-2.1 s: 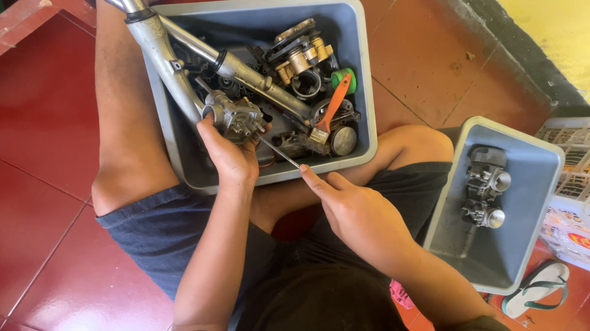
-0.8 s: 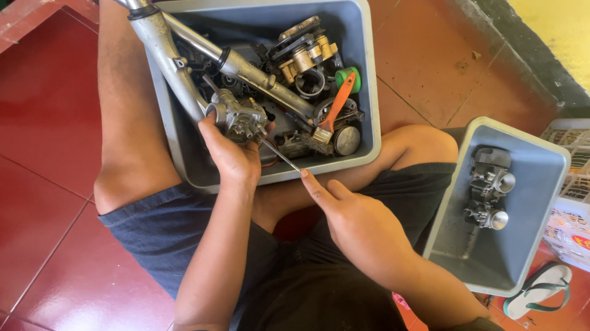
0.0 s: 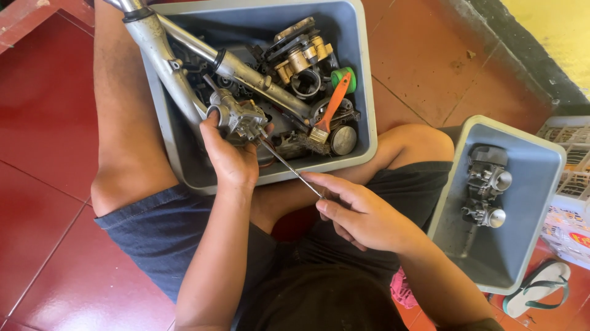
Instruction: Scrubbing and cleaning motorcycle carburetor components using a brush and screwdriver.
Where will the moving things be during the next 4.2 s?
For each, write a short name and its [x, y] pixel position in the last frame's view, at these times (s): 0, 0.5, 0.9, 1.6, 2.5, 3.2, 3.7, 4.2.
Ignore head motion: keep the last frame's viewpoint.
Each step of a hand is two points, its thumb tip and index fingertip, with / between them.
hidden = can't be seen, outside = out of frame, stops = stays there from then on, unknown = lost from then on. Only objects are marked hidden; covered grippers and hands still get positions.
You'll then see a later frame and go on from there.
silver carburetor body: [239, 118] [236, 113] [240, 126] [241, 147] [249, 118] [261, 120] [262, 143] [267, 144]
long black-handled screwdriver: [316, 192] [316, 200] [339, 193] [324, 220] [333, 198] [338, 195] [353, 154] [305, 134]
left hand: [208, 106]/[230, 101] [202, 111]/[226, 95] [208, 119]/[262, 91] [244, 135]/[257, 147] [213, 117]/[246, 94] [222, 106]/[265, 98] [213, 119]/[258, 116] [228, 129]/[260, 120]
right hand: [326, 205]/[307, 177] [324, 205]/[305, 186] [342, 223]/[332, 206] [330, 243]/[318, 217] [341, 216]/[333, 195] [340, 216]/[333, 190] [356, 174]/[349, 167] [307, 152]/[313, 142]

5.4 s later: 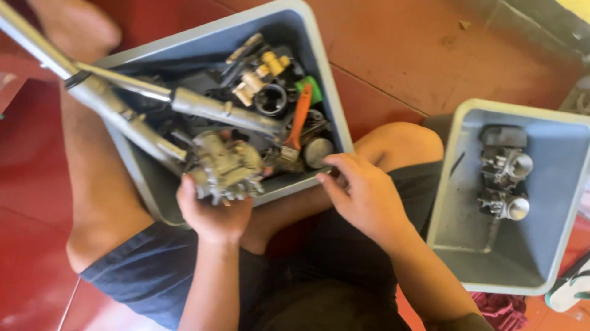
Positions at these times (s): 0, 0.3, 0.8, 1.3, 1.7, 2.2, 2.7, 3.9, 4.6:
silver carburetor body: [224, 168] [216, 157] [224, 146] [234, 140] [237, 141] [234, 140] [224, 139] [244, 139] [236, 138]
left hand: [176, 177]/[217, 133] [170, 156]/[199, 131] [178, 143]/[217, 127] [190, 137]/[223, 124] [194, 129]/[221, 120] [189, 134]/[222, 124] [180, 137]/[222, 121] [206, 135]/[239, 123] [201, 142]/[237, 125]
right hand: [323, 179]/[325, 166] [285, 165]/[281, 162] [290, 151]/[291, 152] [292, 152]/[295, 149] [288, 149]/[294, 149] [277, 138]/[277, 145] [276, 134]/[279, 129] [271, 169]/[273, 168] [272, 173]/[268, 170]

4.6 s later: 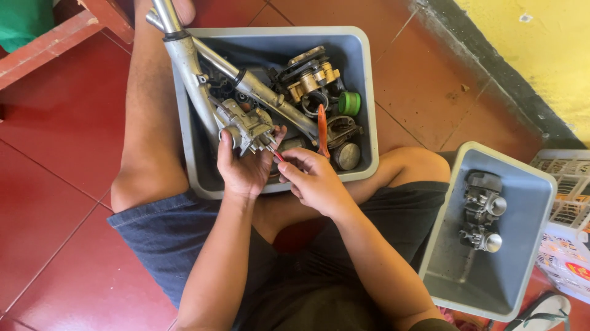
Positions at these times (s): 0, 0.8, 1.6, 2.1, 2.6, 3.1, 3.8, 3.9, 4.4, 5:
silver carburetor body: [248, 127] [253, 144] [262, 152] [262, 152] [263, 151] [257, 146] stops
small red-shafted screwdriver: [280, 158] [319, 180] [330, 195] [331, 195] [327, 196] [320, 193] [312, 186] [309, 183] [310, 172] [308, 165]
left hand: [214, 128]/[249, 114] [227, 135]/[266, 124] [229, 142]/[277, 133] [228, 141]/[275, 130] [227, 142]/[278, 130] [220, 147]/[266, 120] [220, 153]/[258, 118] [220, 149]/[258, 117] [221, 150]/[257, 123] [219, 144]/[258, 126]
right hand: [283, 165]/[278, 161] [320, 198]/[319, 177] [330, 214]/[331, 190] [330, 215]/[332, 189] [329, 216]/[330, 192] [321, 210]/[323, 186] [305, 196]/[304, 177] [302, 195]/[301, 176] [292, 169]/[294, 171] [291, 162]/[298, 168]

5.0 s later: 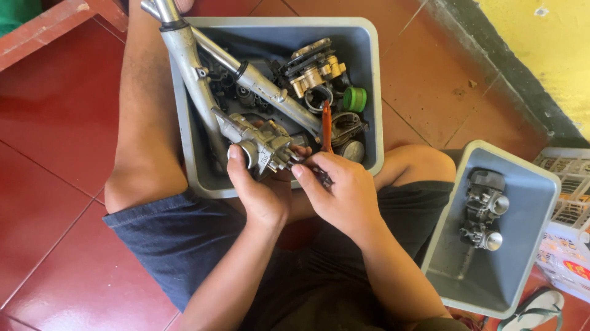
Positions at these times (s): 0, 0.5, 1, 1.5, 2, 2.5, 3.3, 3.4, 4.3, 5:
silver carburetor body: [261, 144] [263, 144] [265, 149] [270, 152] [271, 151] [269, 152] [273, 155] [274, 155] [269, 153] [259, 140]
small red-shafted screwdriver: [316, 171] [312, 172] [308, 171] [304, 171] [303, 170] [301, 171] [301, 171] [301, 173] [296, 173] [321, 172]
left hand: [222, 146]/[263, 127] [223, 145]/[266, 126] [225, 134]/[271, 137] [227, 135]/[287, 142] [227, 135]/[287, 140] [233, 150]/[281, 139] [233, 148]/[290, 147] [233, 147]/[291, 147] [230, 142]/[295, 144] [220, 127]/[279, 127]
right hand: [299, 168]/[306, 173] [295, 168]/[306, 182] [308, 173]/[305, 176] [306, 177]/[304, 172] [307, 175]/[308, 168] [308, 179]/[312, 170] [303, 176]/[303, 166] [306, 177]/[305, 170] [297, 180]/[299, 173] [304, 165]/[298, 163]

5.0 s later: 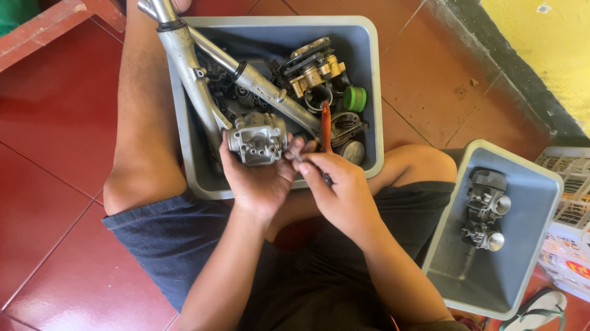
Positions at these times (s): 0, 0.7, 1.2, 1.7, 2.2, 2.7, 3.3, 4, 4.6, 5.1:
silver carburetor body: [257, 140] [262, 127] [254, 126] [266, 132] [288, 141] [284, 145] [285, 140] [282, 141] [285, 144] [279, 139]
small red-shafted screwdriver: [318, 172] [304, 151] [299, 148] hidden hidden hidden hidden hidden hidden hidden
orange-handled brush: [326, 131] [323, 128] [307, 127] [346, 128] [346, 154] [336, 155] [350, 149] [340, 158] [346, 151] [346, 149]
left hand: [217, 127]/[277, 127] [224, 115]/[266, 112] [214, 120]/[271, 119] [229, 109]/[274, 118] [281, 118]/[287, 127] [270, 117]/[283, 124] [284, 122]/[264, 116] [285, 130]/[265, 114] [300, 153]/[277, 132] [291, 143]/[268, 126]
right hand: [301, 166]/[296, 163] [313, 142]/[320, 132] [302, 150]/[314, 139] [340, 127]/[343, 126] [318, 153]/[326, 144] [312, 159]/[316, 156] [329, 148]/[329, 148] [320, 155]/[319, 157] [336, 148]/[326, 147] [331, 144]/[325, 146]

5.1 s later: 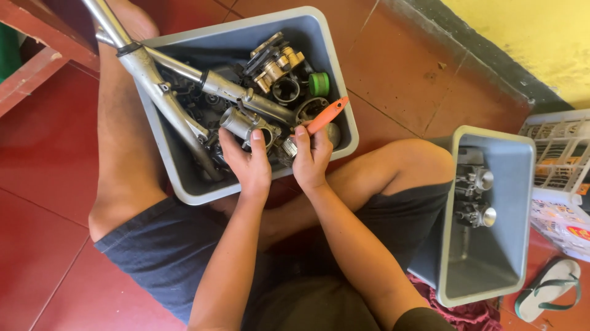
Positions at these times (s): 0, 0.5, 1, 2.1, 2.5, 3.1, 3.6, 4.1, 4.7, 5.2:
silver carburetor body: [250, 130] [248, 126] [246, 124] [254, 130] [260, 131] [261, 136] [258, 133] [253, 133] [260, 135] [261, 137]
orange-handled brush: [313, 127] [308, 120] [305, 121] [300, 120] [299, 124] [293, 139] [293, 140] [315, 115] [298, 120] [294, 123]
left hand: [260, 130]/[238, 120] [253, 120]/[228, 115] [238, 108]/[221, 117] [252, 116]/[243, 119] [254, 111]/[250, 120] [254, 114]/[253, 126] [248, 108]/[250, 124] [231, 106]/[252, 124] [242, 113]/[267, 127] [241, 109]/[269, 128]
right hand: [299, 126]/[296, 130] [296, 122]/[294, 125] [291, 121]/[289, 126] [288, 120]/[286, 129] [286, 126]/[287, 135] [279, 142]/[282, 150] [284, 146]/[286, 154] [300, 119]/[300, 122] [277, 126]/[287, 123] [275, 131]/[284, 130]

